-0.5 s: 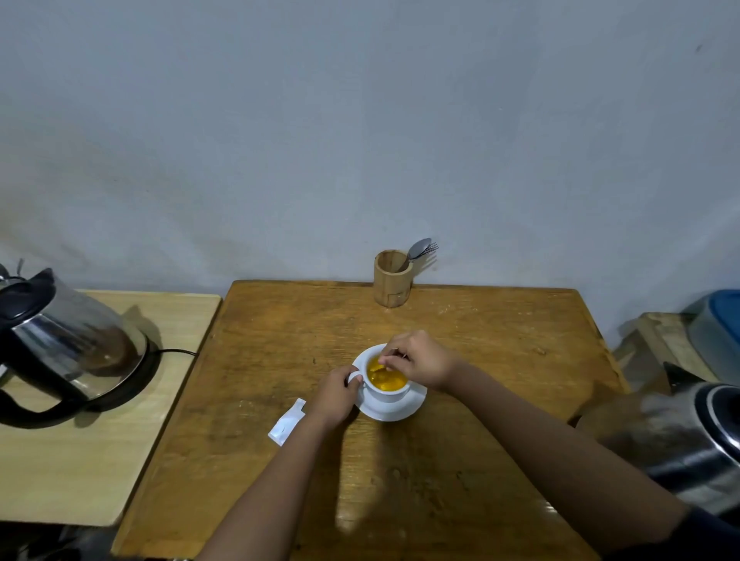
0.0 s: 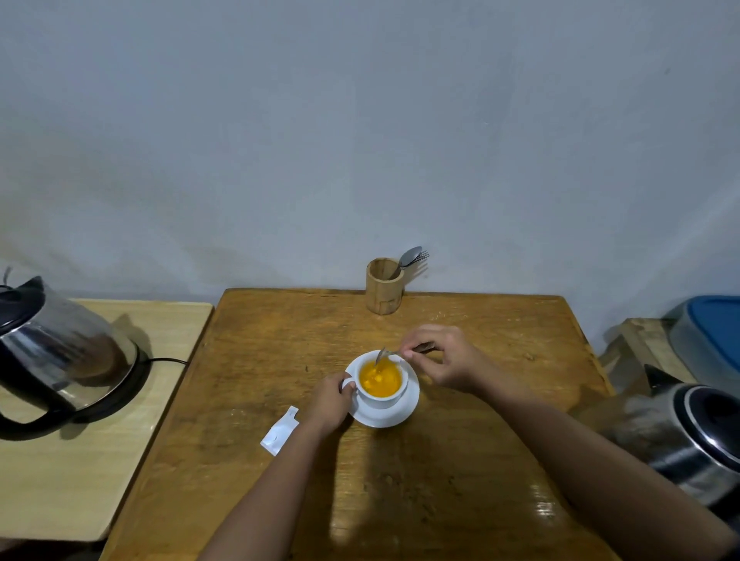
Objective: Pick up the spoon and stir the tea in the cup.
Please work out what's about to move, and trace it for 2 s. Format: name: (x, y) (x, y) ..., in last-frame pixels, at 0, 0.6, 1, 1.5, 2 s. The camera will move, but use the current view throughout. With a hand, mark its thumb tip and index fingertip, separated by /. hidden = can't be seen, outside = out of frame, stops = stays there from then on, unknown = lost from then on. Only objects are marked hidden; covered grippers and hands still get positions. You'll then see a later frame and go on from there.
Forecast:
metal teaspoon: (400, 352) (411, 346) (454, 347) (446, 387) (439, 393)
right hand: (404, 353)/(400, 352) (423, 331)/(417, 338) (488, 355)/(480, 351) (455, 415)/(457, 406) (439, 426)/(441, 420)

